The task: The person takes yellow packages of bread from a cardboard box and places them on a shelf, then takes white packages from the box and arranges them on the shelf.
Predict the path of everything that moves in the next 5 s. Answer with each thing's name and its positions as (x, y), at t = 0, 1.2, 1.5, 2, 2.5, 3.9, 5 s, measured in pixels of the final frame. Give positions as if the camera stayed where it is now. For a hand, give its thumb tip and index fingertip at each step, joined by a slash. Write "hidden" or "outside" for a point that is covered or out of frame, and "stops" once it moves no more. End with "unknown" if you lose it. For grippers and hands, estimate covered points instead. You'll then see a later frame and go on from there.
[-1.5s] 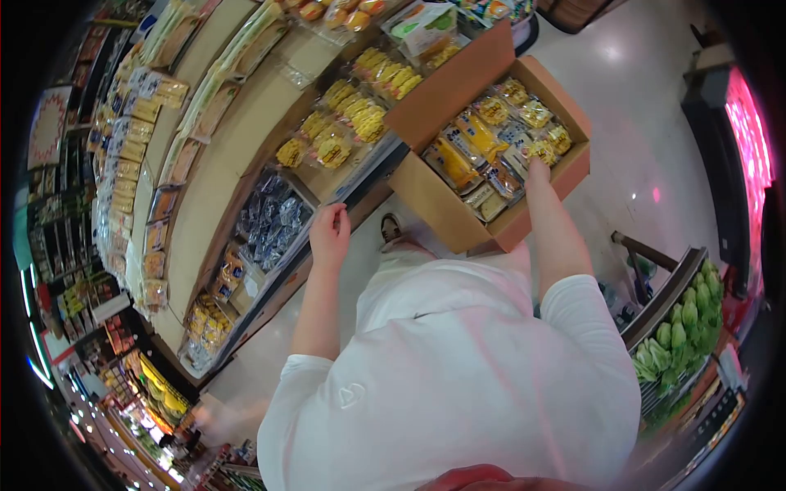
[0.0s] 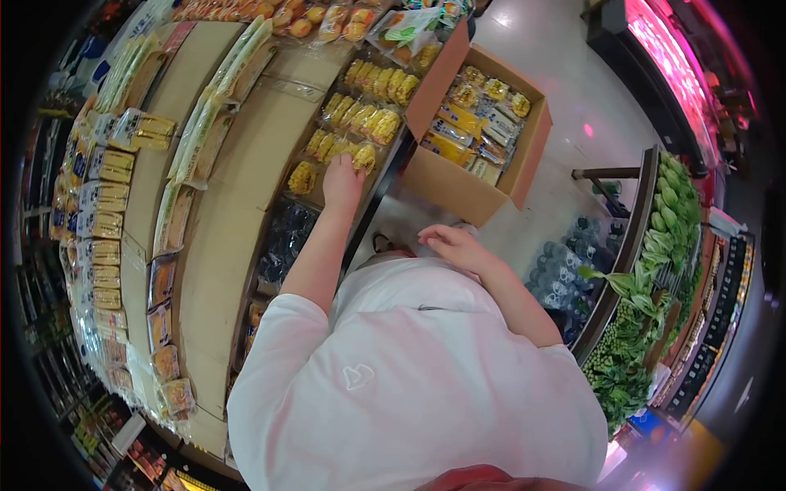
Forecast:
round yellow bread in clear wrapper: (463, 95) (463, 95) (464, 97) (412, 211) (313, 188) (312, 175) (306, 179)
round yellow bread in clear wrapper: (473, 76) (473, 76) (473, 76) (473, 76) (473, 76) (473, 76) (465, 93)
left hand: (364, 170)/(351, 162) (421, 239)/(415, 229) (415, 249)/(412, 242) (389, 218)/(398, 217) (313, 201)/(301, 191) (363, 162)/(359, 152) (477, 103)/(474, 99)
right hand: (430, 243)/(422, 237) (478, 106)/(471, 105) (478, 106)/(470, 106) (453, 225)/(438, 220) (423, 247)/(409, 235) (499, 223)/(491, 220) (557, 191)/(549, 191)

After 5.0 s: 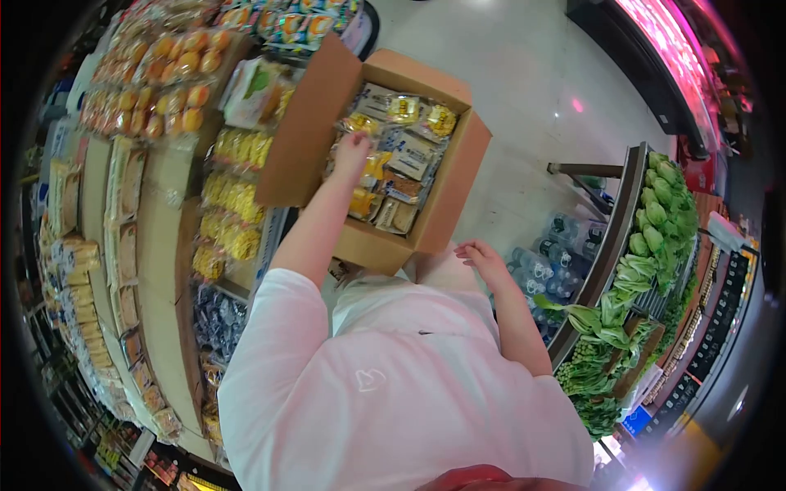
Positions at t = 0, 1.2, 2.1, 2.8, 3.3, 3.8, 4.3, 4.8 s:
round yellow bread in clear wrapper: (360, 124) (214, 264) stops
round yellow bread in clear wrapper: (403, 109) (403, 109) (403, 109) (398, 108) (393, 143) (325, 278) (210, 287) (224, 261)
left hand: (366, 141)/(366, 134) (207, 294)/(199, 291) (219, 268)/(208, 262) (390, 121)/(392, 121) (386, 155)/(391, 155) (298, 310)/(302, 301) (212, 301)/(202, 291) (226, 272)/(220, 260)
right hand: (468, 248)/(460, 246) (279, 314)/(276, 310) (347, 280)/(340, 277) (482, 245)/(475, 243) (463, 248)/(452, 247) (333, 277)/(327, 265) (276, 309)/(273, 306) (289, 310)/(284, 309)

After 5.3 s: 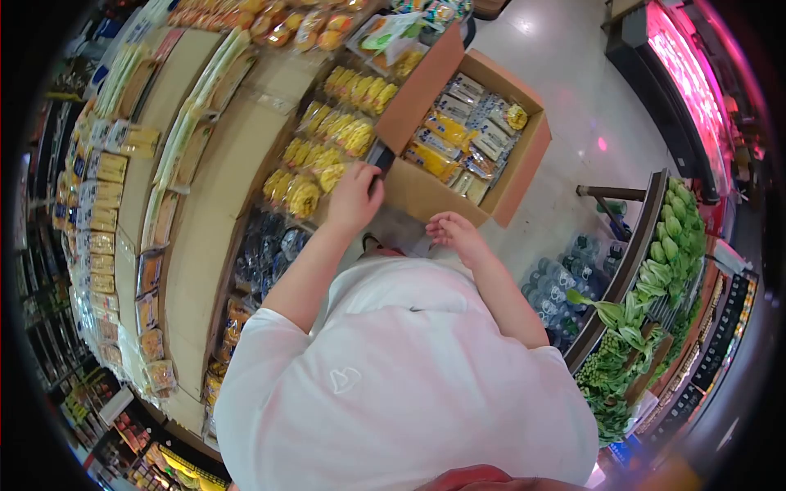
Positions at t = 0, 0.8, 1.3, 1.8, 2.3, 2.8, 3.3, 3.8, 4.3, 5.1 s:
round yellow bread in clear wrapper: (516, 117) (515, 116) (509, 172) (425, 200) (431, 218) (429, 222) (394, 218) (327, 200) (320, 199) (316, 207)
left hand: (379, 184)/(377, 170) (510, 122)/(506, 124) (508, 184)/(515, 175) (333, 201)/(327, 190) (335, 193)/(324, 182) (334, 182)/(322, 168) (384, 235)/(374, 211) (318, 215)/(312, 204) (321, 211)/(308, 202) (340, 220)/(340, 206)
right hand: (442, 220)/(433, 220) (555, 208)/(548, 205) (519, 189)/(499, 191) (427, 214)/(421, 198) (430, 234)/(426, 219) (428, 237)/(424, 222) (391, 238)/(387, 218) (390, 243)/(384, 244) (399, 244)/(393, 246) (426, 249)/(420, 249)

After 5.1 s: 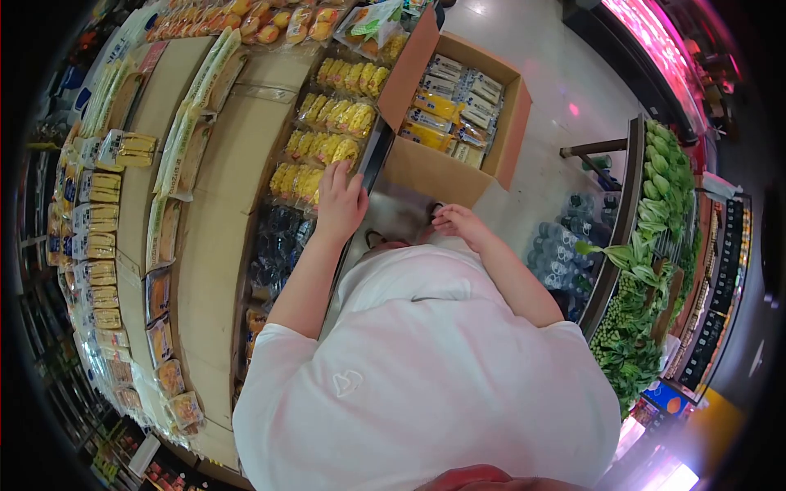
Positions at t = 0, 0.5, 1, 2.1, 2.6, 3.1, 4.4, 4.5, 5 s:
long yellow bread package: (427, 136) (427, 136) (412, 145) (446, 129) (453, 193) (429, 278) (319, 477) (313, 485) outside
long yellow bread package: (437, 107) (437, 107) (437, 107) (447, 117) (440, 167) (418, 242) (292, 449) (285, 458) (275, 475)
left hand: (362, 191)/(361, 177) (395, 235)/(394, 224) (419, 246)/(414, 240) (428, 260)/(424, 255) (460, 188)/(411, 175) (426, 278)/(396, 264) (308, 480)/(309, 474) (305, 488)/(306, 482) outside
right hand: (445, 212)/(439, 215) (454, 141)/(456, 134) (424, 152)/(426, 146) (455, 134)/(458, 128) (481, 203)/(449, 163) (429, 253)/(411, 242) (288, 463)/(285, 456) (281, 471)/(280, 464) (272, 487)/(269, 480)

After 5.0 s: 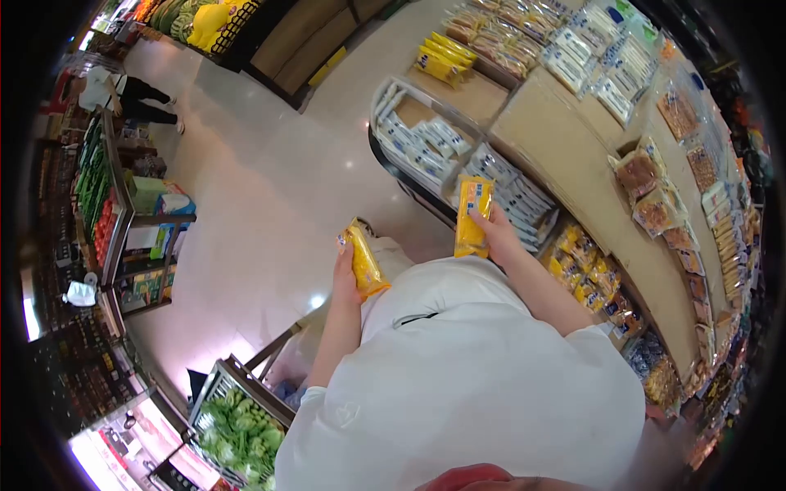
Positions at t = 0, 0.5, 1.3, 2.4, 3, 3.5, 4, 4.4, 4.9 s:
long yellow bread package: (362, 259) (275, 178) (273, 53) outside outside outside outside outside outside
long yellow bread package: (473, 217) (367, 146) (351, 44) outside outside outside outside outside outside
left hand: (349, 245)/(359, 240) (254, 157)/(266, 156) (269, 25)/(278, 32) outside outside outside outside outside outside
right hand: (471, 211)/(470, 202) (329, 127)/(342, 118) (331, 6)/(343, 11) outside outside outside outside outside outside

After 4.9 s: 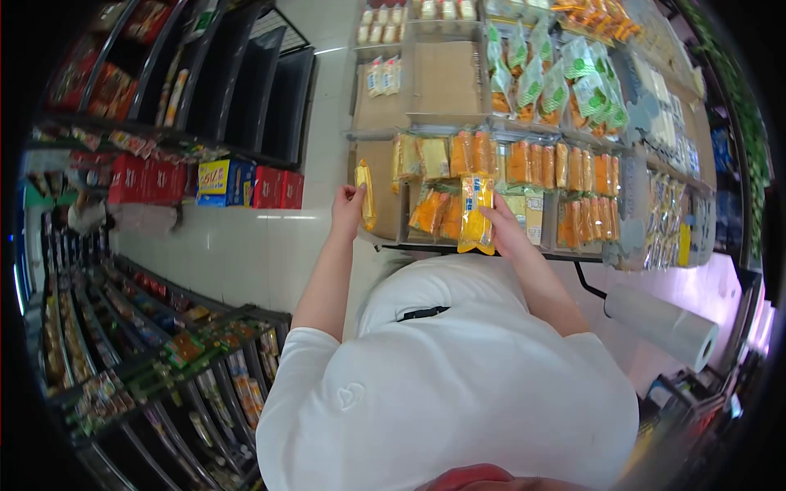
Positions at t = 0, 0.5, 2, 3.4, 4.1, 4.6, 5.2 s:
long yellow bread package: (365, 194) (388, 165) (385, 166) hidden hidden hidden hidden
long yellow bread package: (476, 214) (457, 225) (370, 167) hidden hidden hidden hidden
left hand: (363, 185)/(358, 191) (379, 157)/(382, 155) (351, 252)/(350, 255) (548, 318)/(543, 307) (545, 310)/(540, 309) (659, 318)/(657, 313) (715, 260)/(718, 250)
right hand: (483, 208)/(480, 189) (440, 213)/(450, 196) (448, 324)/(445, 326) (565, 366)/(560, 362) (591, 379)/(587, 378) (643, 369)/(640, 367) (708, 313)/(704, 311)

